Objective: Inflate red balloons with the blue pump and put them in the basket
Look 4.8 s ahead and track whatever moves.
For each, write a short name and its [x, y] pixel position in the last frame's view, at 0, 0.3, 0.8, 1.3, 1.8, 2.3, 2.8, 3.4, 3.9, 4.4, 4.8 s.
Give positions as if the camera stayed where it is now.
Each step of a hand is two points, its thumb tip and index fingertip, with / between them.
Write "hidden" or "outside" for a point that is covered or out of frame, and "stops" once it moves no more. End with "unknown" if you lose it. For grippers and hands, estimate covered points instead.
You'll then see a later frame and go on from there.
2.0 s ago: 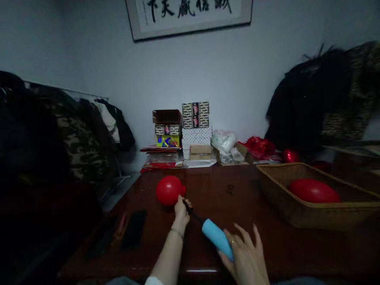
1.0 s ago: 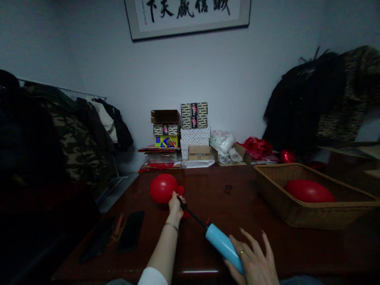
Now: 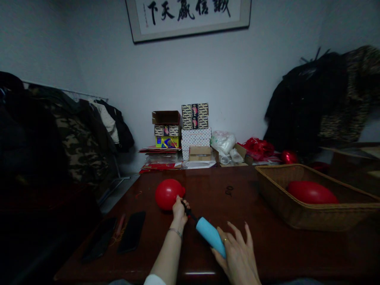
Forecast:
red balloon: [169, 194] [162, 187] [173, 191] [171, 191] [165, 187] [176, 193] [171, 192] [170, 189] [177, 190] [168, 182] [170, 183]
blue hand pump: [210, 234] [220, 247] [210, 231] [210, 234] [224, 249] [207, 229] [216, 242] [219, 244] [208, 228] [224, 243] [218, 233]
left hand: [178, 194]/[182, 200] [174, 190]/[176, 196] [185, 196]/[188, 204] [182, 195]/[185, 202] [176, 190]/[178, 197] [186, 197]/[189, 205] [180, 196]/[183, 201] [180, 193]/[183, 199] [186, 194]/[189, 200] [178, 186]/[181, 191] [181, 185]/[185, 191]
right hand: [215, 246]/[216, 229] [228, 262]/[227, 241] [216, 242]/[217, 227] [216, 246]/[217, 229] [230, 266]/[230, 242] [212, 240]/[214, 225] [221, 257]/[222, 236] [224, 258]/[226, 239] [212, 236]/[214, 223] [230, 260]/[230, 239] [222, 246]/[224, 229]

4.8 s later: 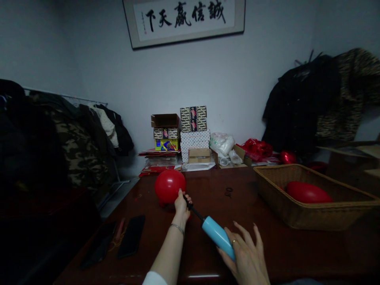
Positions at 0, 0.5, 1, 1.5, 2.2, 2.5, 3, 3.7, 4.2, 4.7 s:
blue hand pump: [217, 235] [207, 224] [227, 244] [214, 229] [219, 241] [227, 249] [212, 232] [216, 236] [228, 248] [213, 229]
left hand: [181, 188]/[184, 194] [183, 190]/[187, 197] [180, 187]/[183, 193] [185, 190]/[188, 195] [178, 189]/[181, 196] [177, 189]/[179, 194] [183, 191]/[186, 198] [182, 190]/[186, 197] [181, 190]/[186, 197] [187, 193]/[191, 200]
right hand: [222, 247]/[223, 231] [213, 234]/[215, 220] [233, 259]/[233, 237] [219, 240]/[221, 225] [226, 255]/[225, 234] [233, 265]/[233, 243] [217, 243]/[218, 227] [222, 249]/[223, 230] [235, 263]/[235, 243] [217, 240]/[219, 225]

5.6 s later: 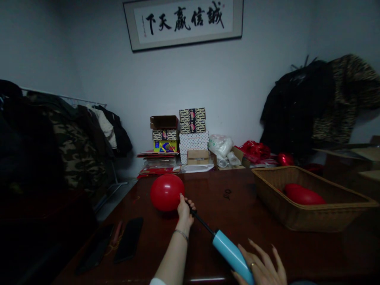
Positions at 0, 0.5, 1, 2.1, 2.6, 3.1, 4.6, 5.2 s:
blue hand pump: [230, 253] [218, 236] [214, 235] [213, 233] [221, 243] hidden [218, 238] [247, 226]
left hand: [180, 192]/[186, 200] [185, 194]/[191, 202] [185, 194]/[190, 202] [188, 195]/[192, 205] [184, 193]/[188, 201] [181, 191]/[186, 199] unknown
right hand: [237, 270]/[237, 248] [222, 248]/[225, 231] [218, 248]/[221, 230] [217, 244]/[220, 228] [226, 258]/[227, 237] unknown

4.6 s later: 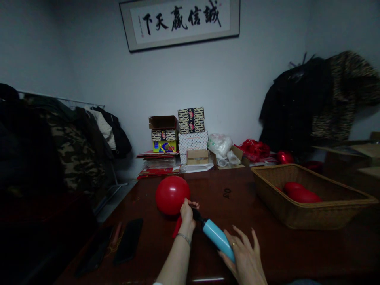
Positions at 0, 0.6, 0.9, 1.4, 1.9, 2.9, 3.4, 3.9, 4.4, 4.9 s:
red balloon: hidden [160, 197] [166, 193] [171, 193] [177, 193] [201, 188] [218, 203] [217, 207] [214, 209] [212, 213]
blue hand pump: [217, 237] [247, 226] [251, 219] [251, 219] [252, 218] [259, 228] stops
right hand: [222, 251]/[223, 231] [251, 235]/[255, 225] [256, 229]/[259, 221] [257, 227]/[258, 215] [255, 228]/[254, 215] [204, 227]/[202, 197] [203, 223]/[200, 200] [202, 221]/[201, 198] [203, 221]/[203, 196] [205, 224]/[205, 198]

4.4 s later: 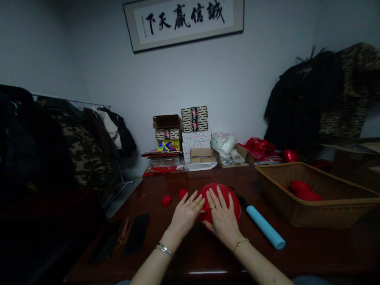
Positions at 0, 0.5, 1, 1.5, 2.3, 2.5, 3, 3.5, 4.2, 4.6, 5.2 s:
red balloon: [218, 205] [216, 209] [212, 210] [208, 210] [206, 223] [201, 224] [194, 222] [187, 227] stops
left hand: [202, 211]/[205, 201] [203, 213]/[205, 204] [203, 214]/[207, 205] [202, 214]/[207, 205] [195, 209]/[196, 205] [194, 212]/[197, 207] [195, 211]/[200, 205] [183, 205]/[185, 200] [180, 208]/[182, 203] stops
right hand: [206, 217]/[207, 193] [209, 220]/[209, 195] [211, 221]/[208, 196] [212, 221]/[207, 198] [199, 228]/[205, 200] [200, 229]/[202, 202] [199, 231]/[207, 190] [227, 207]/[226, 198] [234, 216]/[231, 211] [217, 223]/[213, 219] [208, 226]/[204, 228]

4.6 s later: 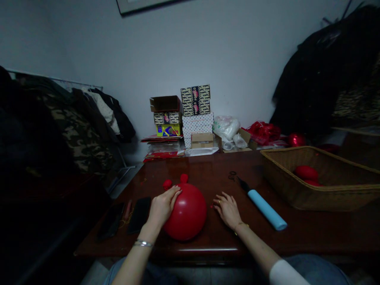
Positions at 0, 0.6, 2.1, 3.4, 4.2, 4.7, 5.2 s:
red balloon: [185, 212] [185, 212] [191, 214] stops
left hand: [179, 194]/[181, 188] [178, 196]/[181, 190] [188, 196]/[192, 190] [191, 196]/[193, 191] [189, 197]/[192, 190] [190, 197]/[194, 191] [193, 199]/[197, 193]
right hand: [217, 206]/[213, 202] [208, 208]/[204, 210] [196, 188]/[193, 189] [200, 186]/[198, 190] [196, 193]/[196, 196] [196, 195]/[196, 197] [197, 198]/[197, 203]

